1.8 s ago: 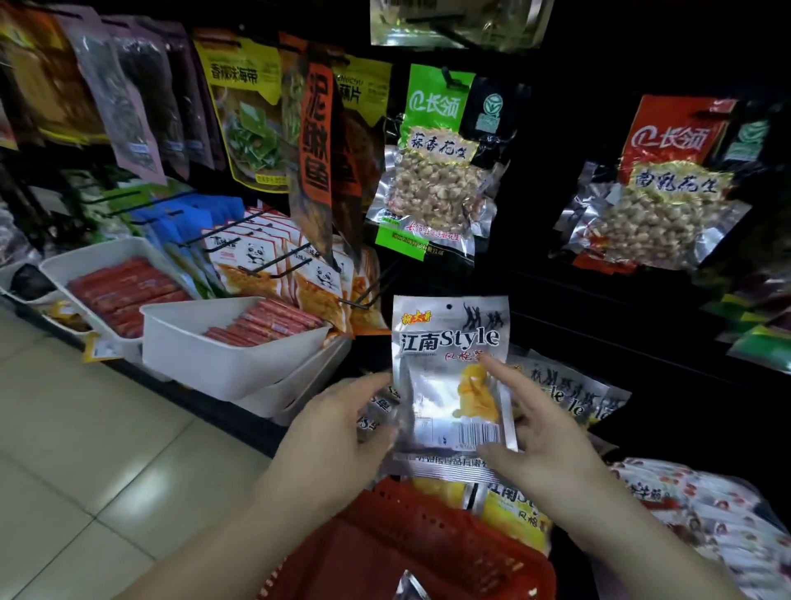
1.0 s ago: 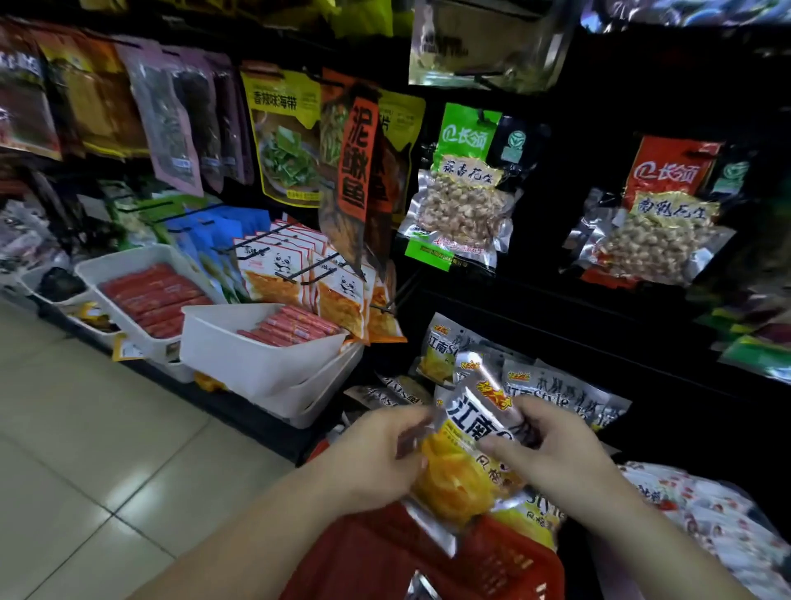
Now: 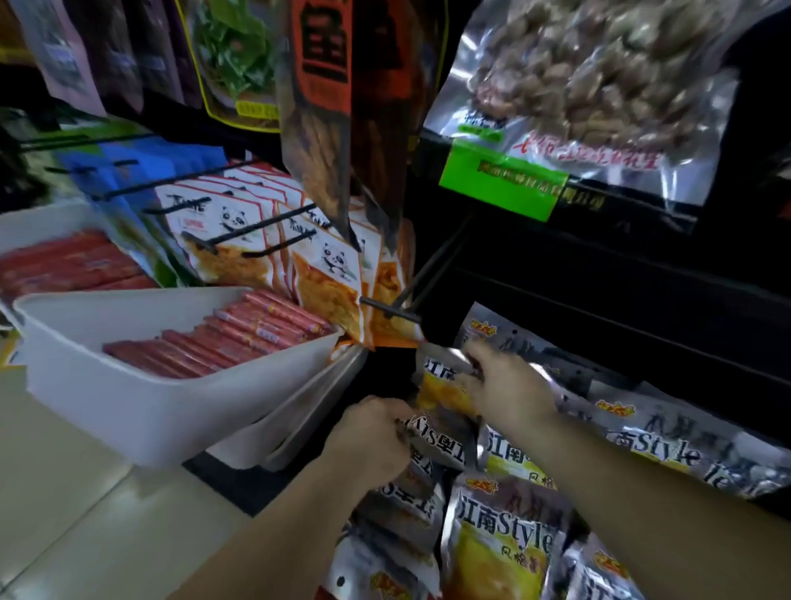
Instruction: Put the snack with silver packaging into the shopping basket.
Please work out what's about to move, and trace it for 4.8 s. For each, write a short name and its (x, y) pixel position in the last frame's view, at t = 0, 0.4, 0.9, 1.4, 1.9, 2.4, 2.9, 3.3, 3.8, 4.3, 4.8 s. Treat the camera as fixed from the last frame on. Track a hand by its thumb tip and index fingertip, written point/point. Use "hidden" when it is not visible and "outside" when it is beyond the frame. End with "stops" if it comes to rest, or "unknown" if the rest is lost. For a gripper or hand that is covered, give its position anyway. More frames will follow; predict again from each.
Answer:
silver and yellow snack packet: (445, 384) (437, 406) (457, 405) stops
silver and yellow snack packet: (492, 340) (492, 340) (480, 358) (475, 371) (460, 422) outside outside outside (604, 532) (553, 491) (592, 587)
bunch of silver snack packets: (402, 495) (394, 506) (408, 497) (404, 491) (390, 557) hidden hidden hidden hidden hidden hidden
left hand: (408, 432)/(419, 413) (384, 439)/(394, 428) (415, 390)/(436, 383) (412, 399)/(438, 394) (458, 443)/(462, 405) outside outside/(605, 504) outside/(503, 441) outside/(568, 523) outside outside/(566, 563)
right hand: (457, 372)/(460, 353) (455, 393)/(458, 408) (490, 348)/(492, 333) (496, 358)/(486, 339) (519, 404)/(505, 404) outside outside outside outside outside outside/(741, 554)

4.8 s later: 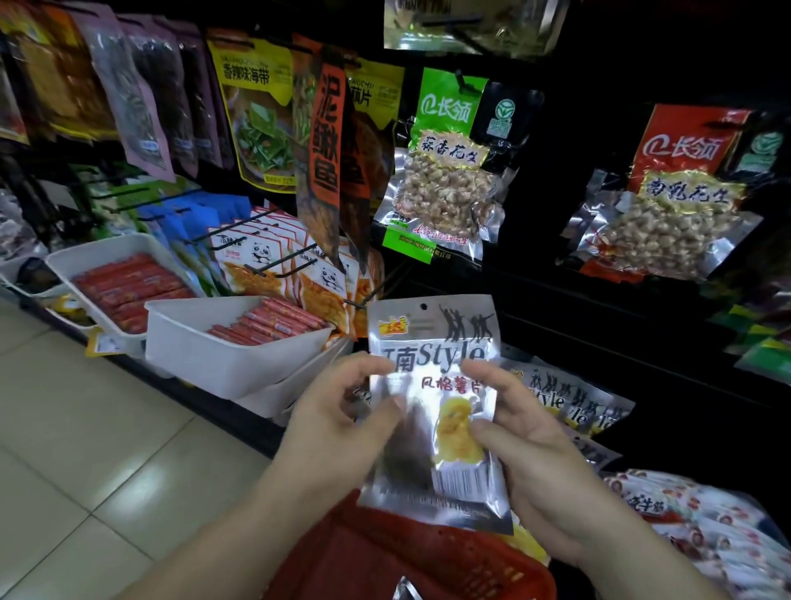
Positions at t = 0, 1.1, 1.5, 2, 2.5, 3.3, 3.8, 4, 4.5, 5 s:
silver and yellow snack packet: (435, 411) (459, 395) (418, 401) (408, 407) (419, 329) (379, 357) (388, 358) (388, 364) (386, 363) (410, 351)
bunch of silver snack packets: hidden hidden hidden hidden (368, 429) (364, 439) (366, 440) (364, 439) (366, 443) (367, 449)
left hand: (396, 396)/(401, 371) (352, 425)/(385, 401) (444, 422)/(424, 360) (367, 413)/(370, 414) (365, 374)/(370, 360) (347, 409)/(346, 396) (350, 398)/(347, 388) (355, 395)/(351, 381) (363, 400)/(355, 387) (368, 405)/(374, 392)
right hand: (468, 425)/(457, 373) (469, 452)/(484, 363) (421, 504)/(439, 368) (418, 433)/(460, 351) (430, 346)/(444, 331) (394, 375)/(399, 339) (415, 349)/(414, 349) (411, 365)/(412, 357) (409, 384)/(407, 378) (389, 400)/(389, 389)

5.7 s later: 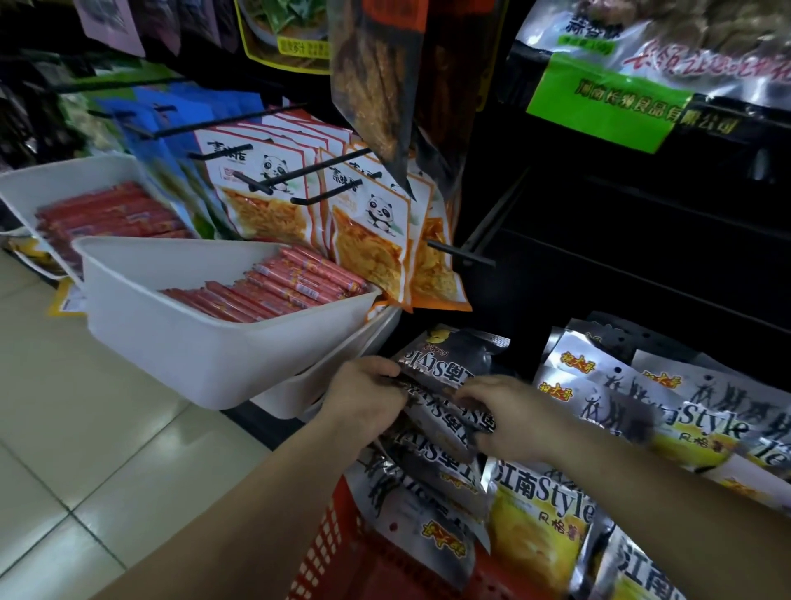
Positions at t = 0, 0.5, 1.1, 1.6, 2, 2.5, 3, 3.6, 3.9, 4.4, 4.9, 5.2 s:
silver and yellow snack packet: (442, 414) (463, 369) (460, 375) (463, 365) (463, 365) (463, 365) (463, 365) (463, 365) hidden hidden hidden hidden
silver and yellow snack packet: (539, 520) (539, 520) (539, 520) (539, 520) (539, 520) (539, 520) (537, 509) (569, 526) outside hidden hidden hidden
bunch of silver snack packets: (426, 482) (420, 475) (426, 479) (433, 480) (422, 438) (409, 425) (428, 427) (465, 483) stops
left hand: (405, 395)/(402, 374) (408, 359)/(404, 347) (404, 359)/(411, 324) (409, 480)/(427, 437) (418, 361)/(420, 363) (404, 463)/(419, 433) (419, 449)/(426, 422) (522, 527)/(510, 454) (660, 559)/(606, 515) outside unknown
right hand: (478, 437)/(457, 395) (481, 346)/(495, 355) (474, 410)/(450, 367) (486, 409)/(464, 387) (447, 481)/(433, 470) (434, 472)/(410, 436) (550, 479)/(561, 427) (585, 486)/(582, 478) outside unknown

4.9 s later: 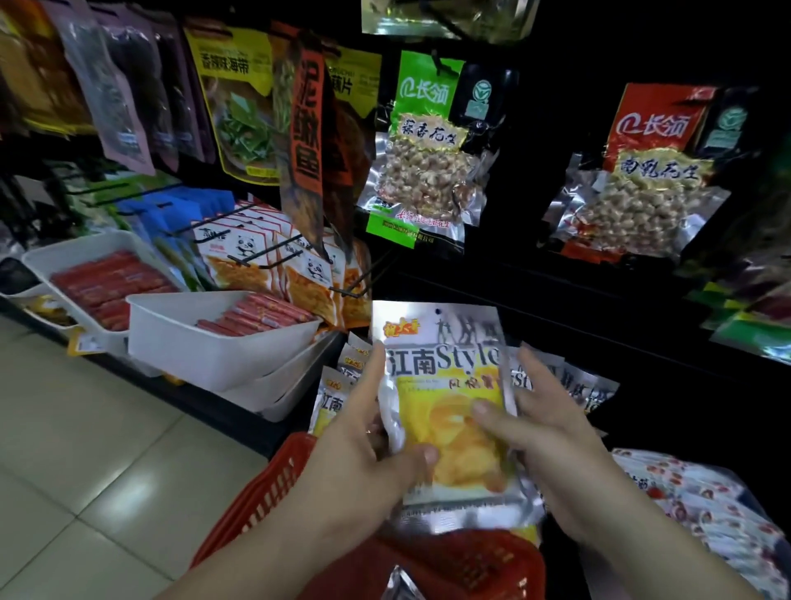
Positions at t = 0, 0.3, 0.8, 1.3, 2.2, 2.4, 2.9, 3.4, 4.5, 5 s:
silver and yellow snack packet: (451, 414) (457, 399) (416, 419) (438, 449) (444, 431) (426, 431) (502, 596) (418, 416) (453, 455) (435, 464)
left hand: (444, 445)/(391, 332) (431, 473)/(421, 375) (422, 460)/(430, 368) (404, 411)/(397, 362) (413, 430)/(412, 388) (442, 428)/(427, 359) (426, 453)/(443, 416) (398, 408)/(408, 367) (458, 443)/(442, 462) (433, 448)/(432, 461)
right hand: (467, 408)/(512, 339) (469, 424)/(485, 354) (455, 429)/(467, 352) (464, 434)/(445, 384) (441, 474)/(452, 363) (420, 496)/(415, 386) (484, 459)/(510, 421) (426, 413)/(440, 388) (487, 456)/(486, 462) (440, 435)/(431, 467)

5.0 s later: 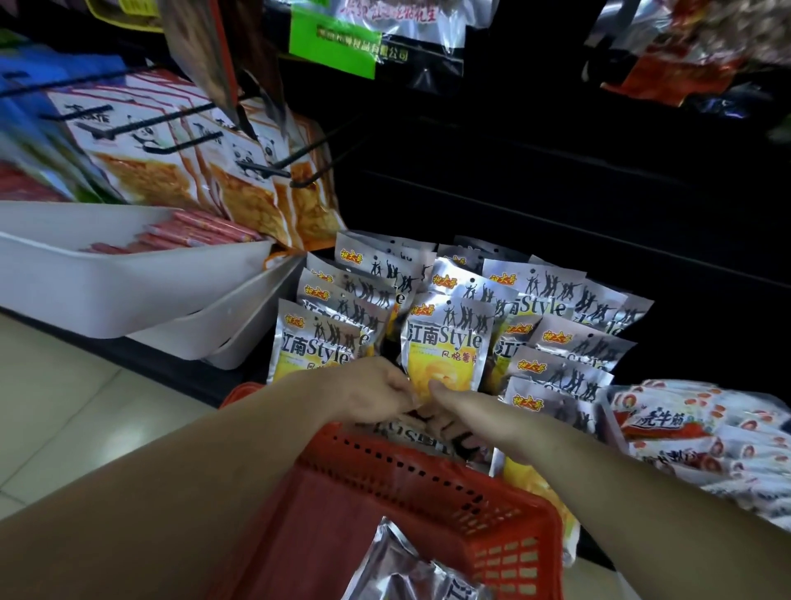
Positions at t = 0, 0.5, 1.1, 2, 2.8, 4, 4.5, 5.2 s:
silver and yellow snack packet: (420, 435) (397, 429) stops
silver and yellow snack packet: (445, 346) (436, 349) (430, 357) (476, 464) (520, 316) (519, 265) (454, 364) (452, 322)
left hand: (421, 395)/(420, 411) (411, 392)/(421, 400) (390, 378)/(402, 387) (428, 319)/(384, 309) (397, 297)/(403, 218) (536, 441)/(560, 285) (407, 331)/(380, 233) (416, 342)/(394, 220)
right hand: (429, 377)/(420, 414) (457, 321)/(459, 297) (471, 324)/(473, 330) (504, 408)/(513, 345) (536, 326)/(653, 171) (562, 316)/(562, 191) (525, 338)/(609, 164) (494, 414)/(518, 250)

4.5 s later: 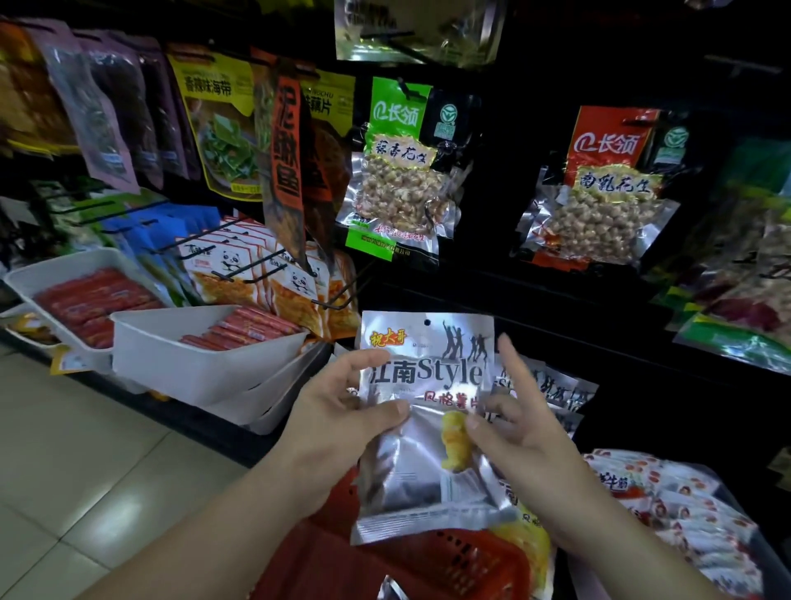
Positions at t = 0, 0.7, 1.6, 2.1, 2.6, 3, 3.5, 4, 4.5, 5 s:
silver and yellow snack packet: (430, 423) (430, 402) (455, 423) (435, 398) (407, 448) (410, 464) (410, 464) (410, 464) hidden hidden
silver and yellow snack packet: (433, 378) (433, 378) (433, 378) (433, 378) (433, 378) (433, 378) (425, 380) (424, 375) (425, 420) (455, 402)
left hand: (409, 406)/(396, 356) (413, 412)/(403, 349) (425, 401)/(414, 380) (405, 397)/(401, 396) (377, 400)/(390, 402) (404, 413)/(417, 417) (398, 405)/(415, 403) (397, 398)/(409, 388) (429, 398)/(409, 406) (424, 382)/(382, 321)
right hand: (465, 411)/(497, 332) (450, 449)/(463, 366) (483, 410)/(488, 338) (474, 389)/(479, 391) (423, 445)/(430, 446) (435, 429)/(438, 440) (464, 378)/(465, 355) (472, 362)/(468, 362) (468, 394)/(504, 358) (473, 399)/(521, 393)

